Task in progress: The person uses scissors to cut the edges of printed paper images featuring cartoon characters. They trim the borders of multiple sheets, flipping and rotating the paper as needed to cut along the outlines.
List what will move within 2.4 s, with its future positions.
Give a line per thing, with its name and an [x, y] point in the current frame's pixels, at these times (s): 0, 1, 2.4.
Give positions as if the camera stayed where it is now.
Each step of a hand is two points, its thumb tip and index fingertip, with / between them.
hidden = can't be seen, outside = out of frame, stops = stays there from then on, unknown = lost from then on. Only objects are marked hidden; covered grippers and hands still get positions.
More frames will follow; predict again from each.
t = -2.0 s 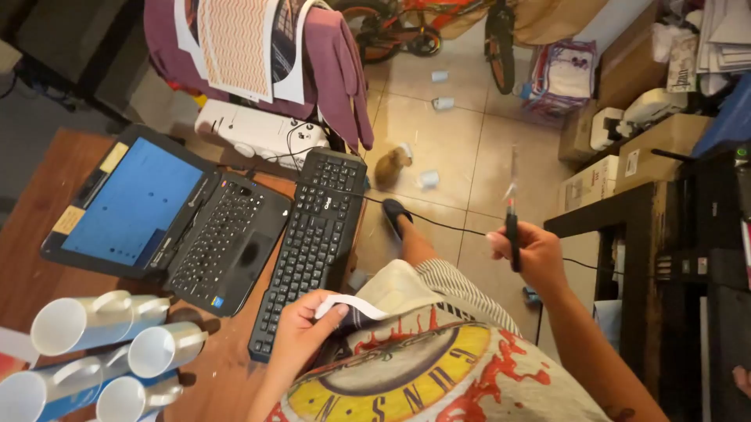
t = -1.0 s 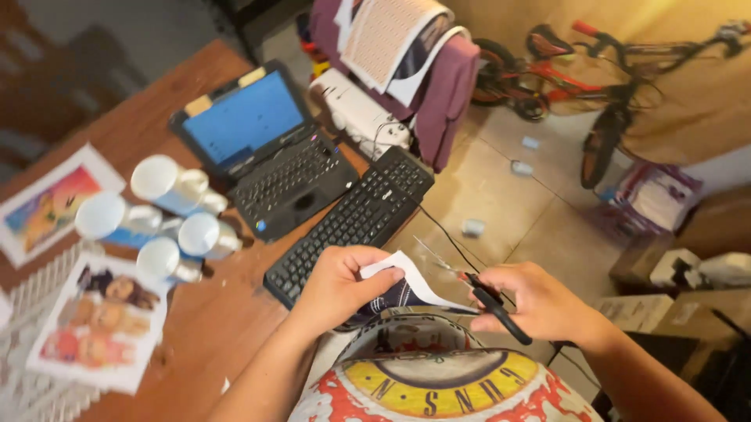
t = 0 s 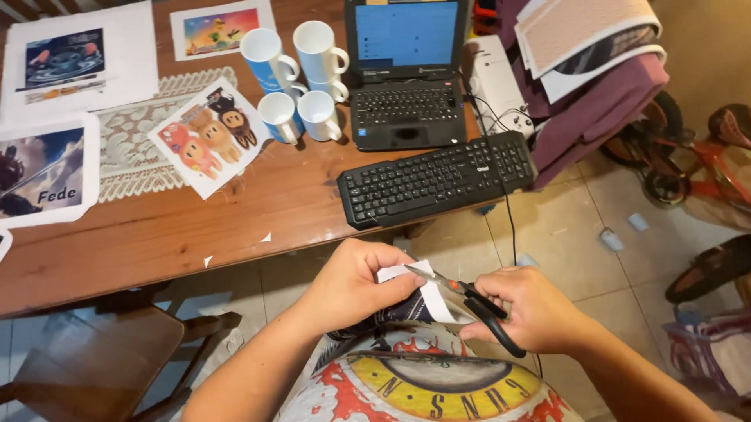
dark Ramiro cartoon print: [405, 302] [387, 309] [387, 331]
left hand: [422, 279]/[425, 288] [408, 288]/[407, 290] [410, 304]/[401, 307]

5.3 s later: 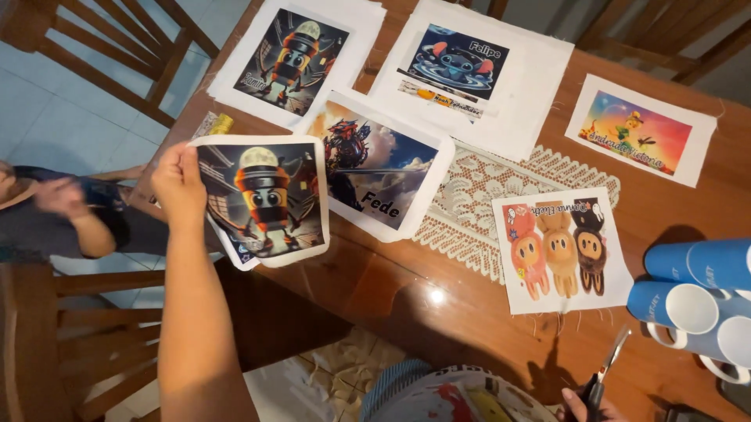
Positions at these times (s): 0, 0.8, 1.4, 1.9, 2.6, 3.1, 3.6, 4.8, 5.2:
black-handled scissors: [601, 375] [588, 393] [601, 411] [597, 408] [590, 413] [559, 417] [510, 410] [500, 398] [502, 399]
print of three bunny characters: [560, 250] [560, 250] [504, 268] [498, 268] [490, 274] [488, 275] [496, 271] stops
left hand: [186, 149]/[195, 148] [486, 284]/[506, 267] [440, 297]/[442, 279] [474, 319]/[494, 301] [480, 334]/[497, 319] [441, 337]/[442, 329] [448, 335]/[442, 322] [455, 347]/[453, 344] [456, 347]/[453, 344]
right hand: [564, 387]/[565, 400] [557, 403]/[558, 412] [572, 414]/outside [565, 412]/outside [559, 416]/outside outside outside outside outside

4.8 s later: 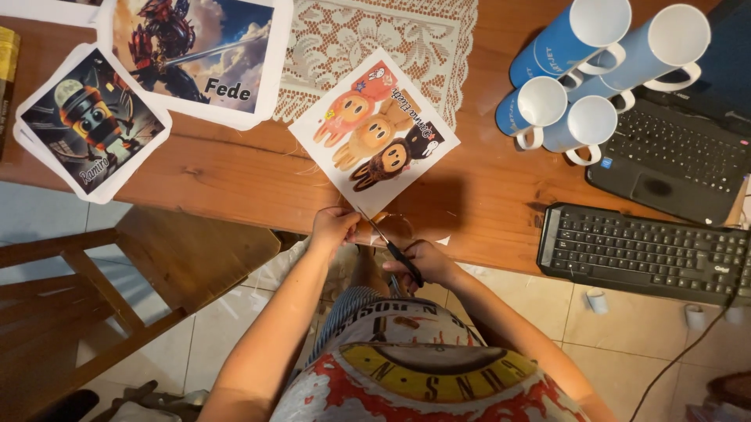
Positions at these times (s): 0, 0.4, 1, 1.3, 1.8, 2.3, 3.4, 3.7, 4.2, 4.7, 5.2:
black-handled scissors: [390, 245] [388, 244] [385, 243] [385, 243] [384, 241] [382, 238] [364, 227] [359, 223] [352, 218] [344, 214] [338, 208]
print of three bunny characters: [373, 132] [374, 134] [374, 135] [374, 134] [374, 136] [372, 139] [369, 145] [368, 146] [367, 146] [365, 151] [363, 151]
left hand: [358, 219]/[359, 219] [358, 219]/[359, 218] [358, 219]/[358, 219] [360, 219]/[358, 220] [361, 220]/[360, 222] [362, 224]/[362, 226] [363, 228]/[365, 226] [362, 229]/[365, 230] [364, 230]/[365, 235] stops
right hand: [379, 269]/[400, 276] [379, 269]/[400, 277] [375, 268]/[400, 277] [380, 268]/[400, 276] [384, 267]/[397, 275] [386, 257]/[395, 266] [371, 254]/[379, 257] [365, 249]/[373, 253] [356, 246]/[366, 251] [351, 241]/[362, 244] [343, 236]/[356, 239]

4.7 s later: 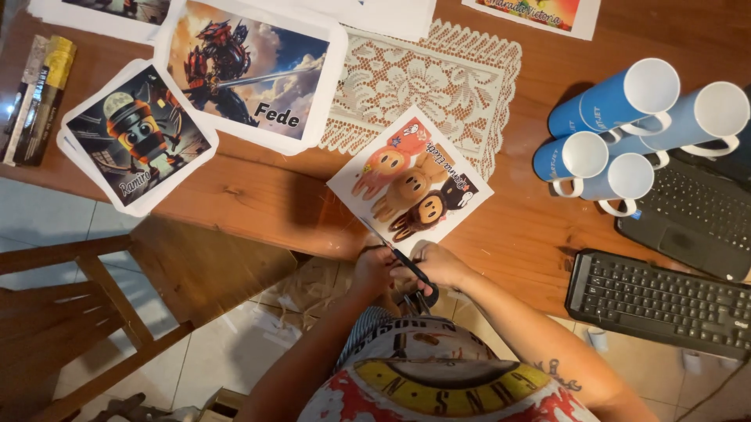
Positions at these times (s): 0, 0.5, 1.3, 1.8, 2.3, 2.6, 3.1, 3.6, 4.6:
black-handled scissors: [393, 249] [386, 242] [375, 232] [369, 227] [364, 222] [361, 220] [355, 216] [350, 212] [357, 205]
left hand: [401, 262]/[396, 264] [397, 261]/[396, 270] [404, 268]/[396, 274] [398, 263]/[392, 272] [397, 258]/[387, 271] [401, 267]/[389, 271] [400, 269]/[389, 271] [398, 266]/[389, 268] [383, 287]/[379, 286]
right hand: [400, 276]/[409, 279] [391, 270]/[402, 273] [383, 261]/[392, 265] [374, 254]/[384, 260] [360, 244]/[377, 250] [361, 242]/[374, 244] [349, 242]/[364, 242] [350, 230]/[360, 233] [344, 228]/[372, 232]

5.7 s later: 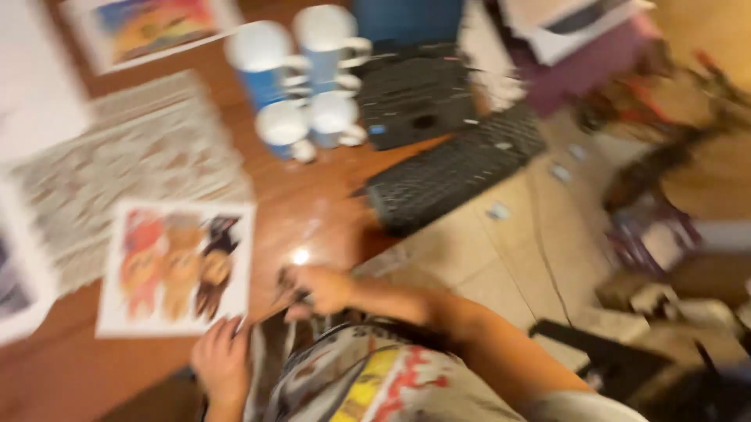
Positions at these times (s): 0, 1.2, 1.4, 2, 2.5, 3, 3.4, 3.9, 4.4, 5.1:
black-handled scissors: [287, 301] [366, 266] [371, 268] [330, 219] [426, 114] [337, 175] [216, 193] [264, 255] [302, 277] [276, 325]
print of three bunny characters: [176, 268] [211, 275] [217, 270] [268, 261] [254, 255] [254, 266] [192, 240] [213, 236] [213, 229] [215, 227]
left hand: [247, 333]/[246, 322] [259, 232]/[250, 214] [262, 223]/[250, 200] [244, 253]/[244, 244] [100, 284]/[98, 272] [168, 287]/[164, 279] [155, 287]/[154, 286] [200, 301]/[200, 307] [232, 300]/[238, 302] [237, 309]/[237, 310]
right hand: [287, 318]/[283, 301] [361, 290]/[364, 284] [365, 300]/[373, 291] [311, 278]/[313, 243] [375, 194]/[379, 169] [320, 202]/[340, 193] [227, 229]/[235, 203] [273, 269]/[279, 257] [306, 304]/[323, 301] [279, 351]/[300, 353]

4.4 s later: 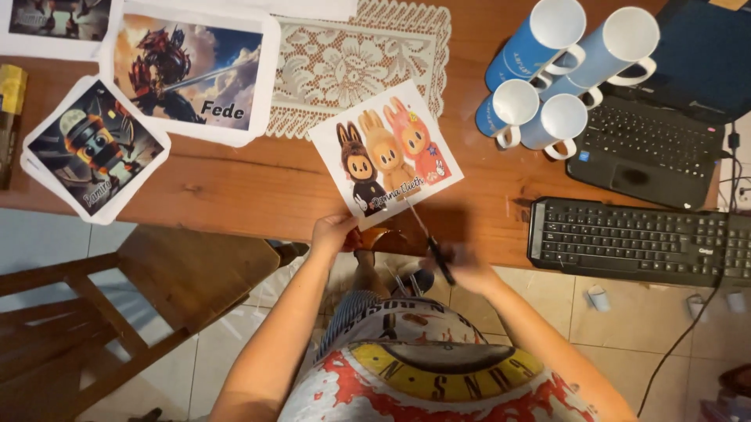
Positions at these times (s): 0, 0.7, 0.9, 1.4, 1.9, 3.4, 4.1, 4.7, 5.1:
black-handled scissors: [429, 240] [384, 263] [380, 262] [379, 262] [380, 261] [378, 255] [372, 248] [367, 243] [365, 241]
left hand: [359, 220]/[360, 224] [358, 229]/[356, 229] [355, 232]/[356, 230] [356, 232]/[356, 233] [356, 232]/[356, 233] [360, 241]/[362, 241] [360, 246]/[362, 247] [362, 249]/[360, 249] [365, 250]/[361, 252]
right hand: [421, 264]/[432, 270] [377, 285]/[387, 298] [370, 281]/[381, 295] [370, 283]/[384, 296] [370, 283]/[386, 295] [365, 276]/[385, 288] [357, 263]/[380, 275] [365, 264]/[374, 272] [366, 263]/[372, 269]

